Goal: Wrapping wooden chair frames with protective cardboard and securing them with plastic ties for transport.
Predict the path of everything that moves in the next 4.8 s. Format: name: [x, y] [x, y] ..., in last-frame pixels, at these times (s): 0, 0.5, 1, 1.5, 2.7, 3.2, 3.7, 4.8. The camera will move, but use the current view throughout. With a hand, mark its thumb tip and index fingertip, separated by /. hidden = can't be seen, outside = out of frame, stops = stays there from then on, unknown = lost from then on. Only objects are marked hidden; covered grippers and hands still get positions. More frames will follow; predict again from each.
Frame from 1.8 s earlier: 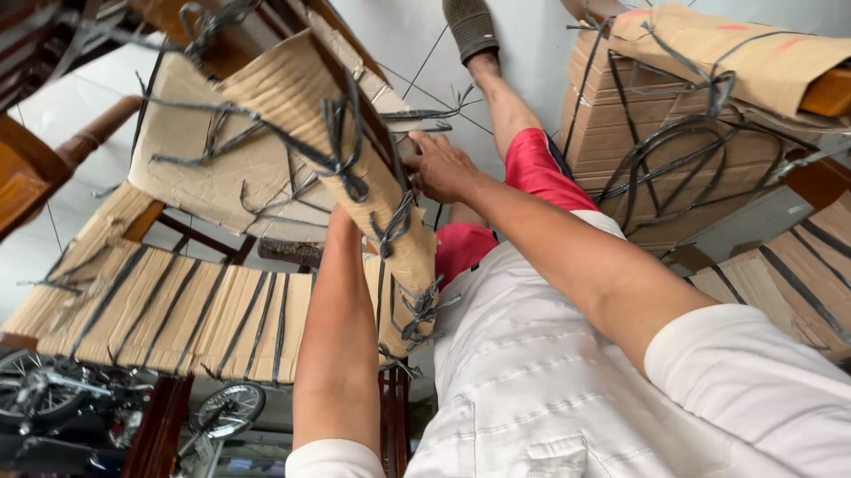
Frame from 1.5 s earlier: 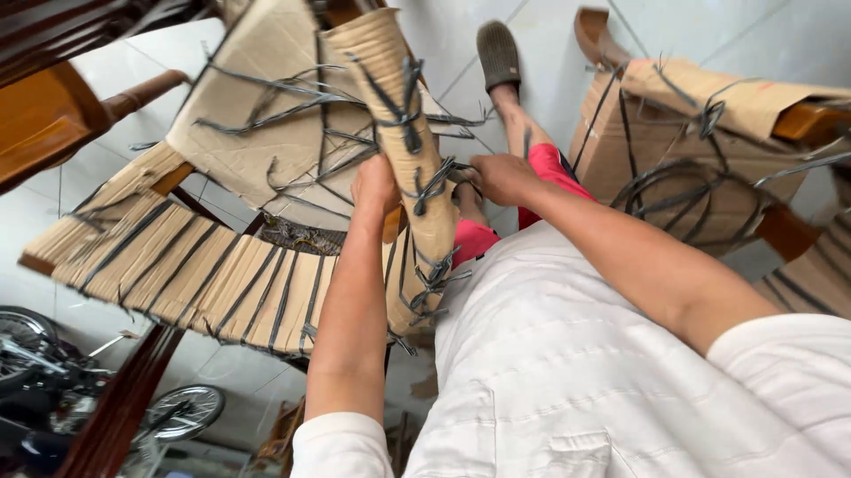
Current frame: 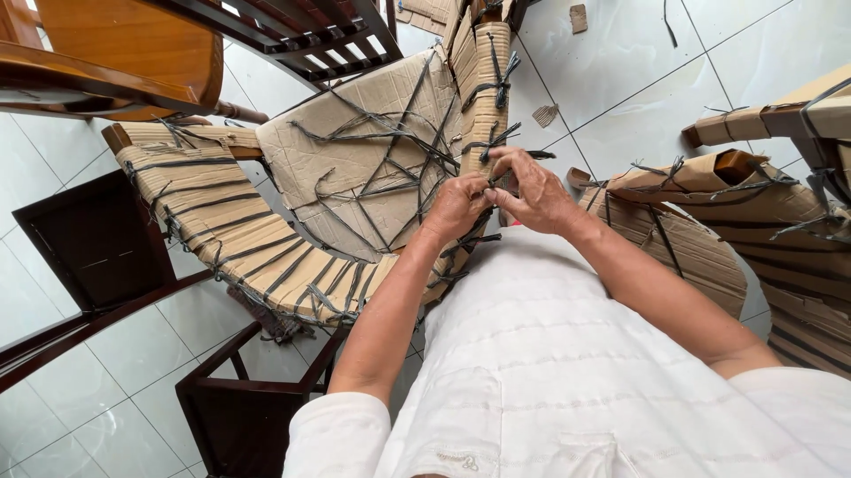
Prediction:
dark grey plastic tie: [489, 183] [479, 184] [477, 182] [479, 185] [516, 181] [484, 158] [487, 167] [482, 167]
left hand: [498, 184]/[496, 192] [477, 166]/[481, 173] [477, 153]/[479, 172] [475, 171]/[473, 169] [496, 173]/[496, 177] [492, 174]/[492, 179] [491, 168]/[491, 170] [485, 181]/[474, 164]
right hand: [488, 192]/[496, 172] [483, 192]/[481, 171] [483, 194]/[479, 187] [486, 193]/[482, 194] [557, 181]/[558, 185] [510, 136]/[501, 117] [499, 169]/[500, 174] [490, 170]/[488, 165]

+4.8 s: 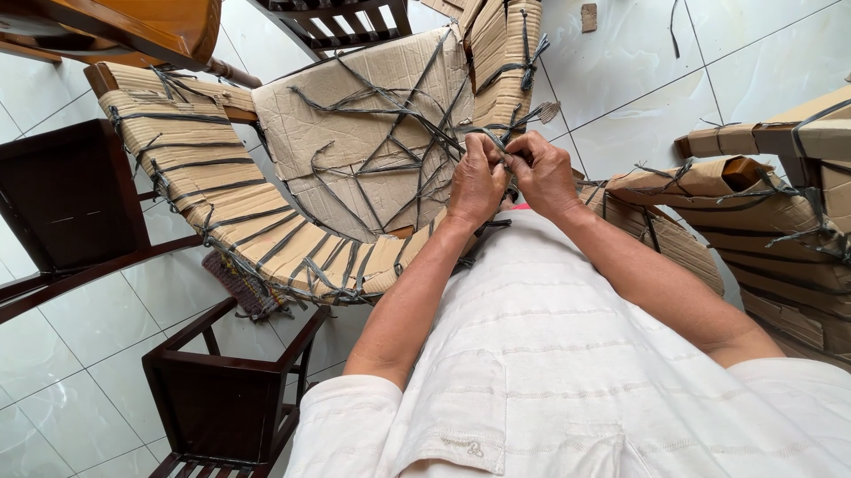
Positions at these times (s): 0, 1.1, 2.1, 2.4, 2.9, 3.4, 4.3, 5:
dark grey plastic tie: [500, 151] [500, 159] [500, 170] [497, 148] [497, 148] hidden hidden hidden
dark grey plastic tie: hidden hidden [432, 131] [432, 131] [432, 131] [425, 125] [399, 111] [454, 155]
left hand: [498, 167]/[490, 149] [494, 167]/[496, 163] [482, 183]/[481, 183] [439, 220]/[434, 213] [418, 223]/[408, 203] [412, 231]/[392, 209] [393, 203]/[408, 199] [327, 151]/[339, 141]
right hand: [506, 156]/[506, 150] [506, 166]/[505, 172] [518, 158]/[523, 164] [569, 164]/[566, 162] [447, 63]/[447, 72] [433, 136]/[427, 129] [400, 105]/[384, 109] [558, 116]/[562, 139]

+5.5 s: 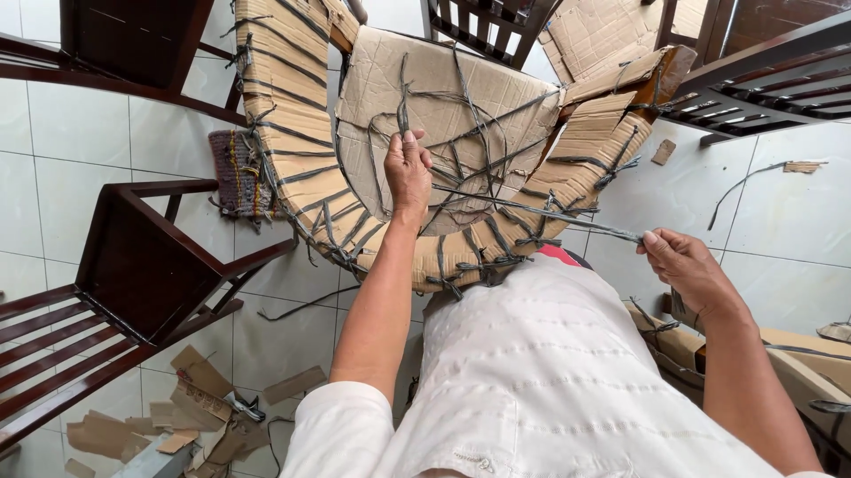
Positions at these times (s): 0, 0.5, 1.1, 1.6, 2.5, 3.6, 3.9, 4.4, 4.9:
dark grey plastic tie: [525, 208] [494, 214] [493, 226] [488, 238] [465, 149] [532, 196] [578, 199] [631, 192] [624, 173]
left hand: [404, 134]/[423, 137] [351, 143]/[371, 144] [345, 145]/[364, 146] [304, 163]/[252, 166] [467, 141]/[469, 141] [520, 185]/[503, 188] [504, 172]/[493, 181] [619, 167]/[623, 170] [610, 195]/[606, 203]
right hand: [644, 231]/[640, 257] [629, 236]/[625, 259] [623, 252]/[621, 273] [644, 241]/[650, 270] [678, 183]/[665, 197] [538, 208]/[533, 213] [595, 227]/[589, 243] [646, 225]/[642, 235] [645, 165]/[631, 153]

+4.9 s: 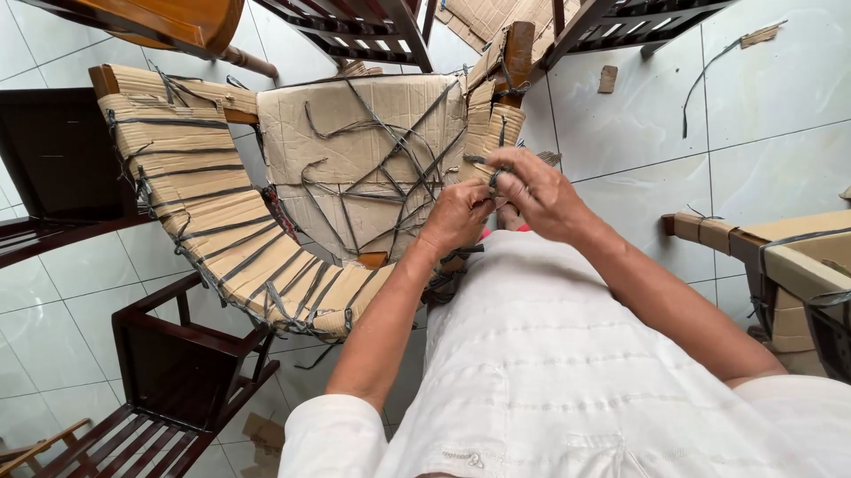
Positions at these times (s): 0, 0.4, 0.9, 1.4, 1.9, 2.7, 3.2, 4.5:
dark grey plastic tie: [493, 182] [481, 187] [489, 196] [480, 179] [473, 186] [478, 194] [478, 193] [486, 199]
left hand: [500, 199]/[498, 208] [479, 178]/[482, 186] [482, 188]/[476, 205] [479, 168]/[477, 194] [476, 163]/[474, 190] [481, 208]/[469, 196] [471, 197]/[472, 199] [456, 192]/[455, 209]
right hand: [499, 175]/[489, 164] [504, 188]/[490, 184] [518, 194]/[508, 198] [482, 200]/[481, 166] [480, 198]/[477, 188] [484, 193]/[479, 197] [488, 192]/[484, 192] [521, 201]/[521, 204]

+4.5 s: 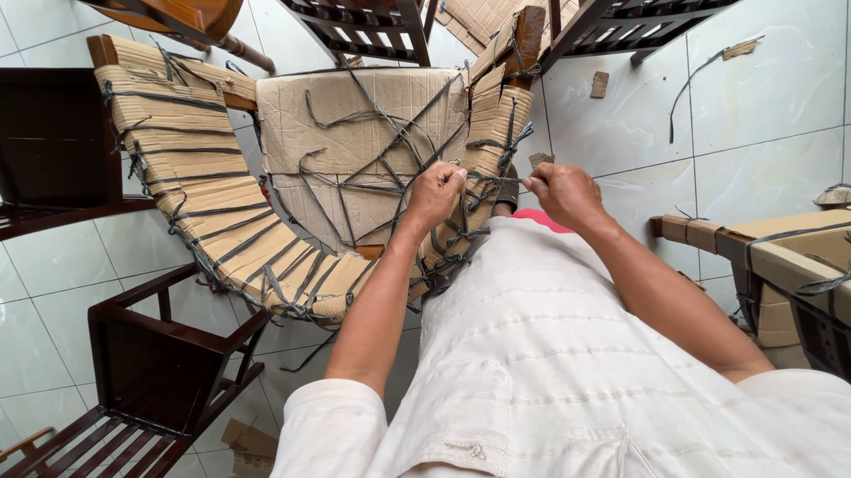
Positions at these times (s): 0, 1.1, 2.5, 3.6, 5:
dark grey plastic tie: [495, 179] [485, 164] [492, 169] [498, 173] [523, 208]
dark grey plastic tie: [396, 129] [396, 129] [396, 129] [396, 129] [409, 146]
left hand: [466, 171]/[464, 189] [493, 164]/[493, 164] [483, 173]/[486, 167] [471, 184]/[466, 171] [428, 168]/[424, 174]
right hand: [530, 181]/[529, 185] [498, 159]/[493, 161] [497, 173]/[494, 174] [526, 170]/[526, 169] [593, 267]/[590, 273]

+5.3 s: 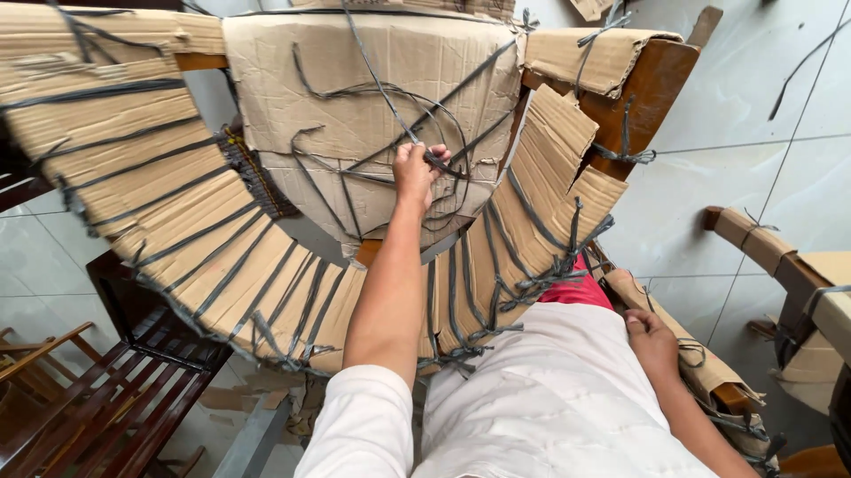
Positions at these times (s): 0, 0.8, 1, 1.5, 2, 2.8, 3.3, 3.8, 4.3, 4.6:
dark grey plastic tie: [418, 142] [392, 227] [403, 249] [415, 300] [422, 292] [422, 189] [453, 155] [484, 121] [547, 145] [602, 161]
left hand: [423, 145]/[421, 144] [382, 238]/[387, 246] [386, 238]/[391, 249] [362, 238]/[368, 247] [317, 222]/[331, 217] [460, 130]/[458, 132] [456, 88]/[434, 83] [458, 112]/[435, 91] [467, 129]/[452, 134] [549, 153]/[531, 172]
right hand: [635, 319]/[630, 311] [457, 333]/[461, 302] [440, 353]/[441, 309] [453, 348]/[457, 343] [533, 356]/[530, 359] [660, 299]/[646, 293] [630, 214]/[625, 203] [538, 155]/[529, 132] [619, 166]/[608, 183] [658, 191]/[649, 203]

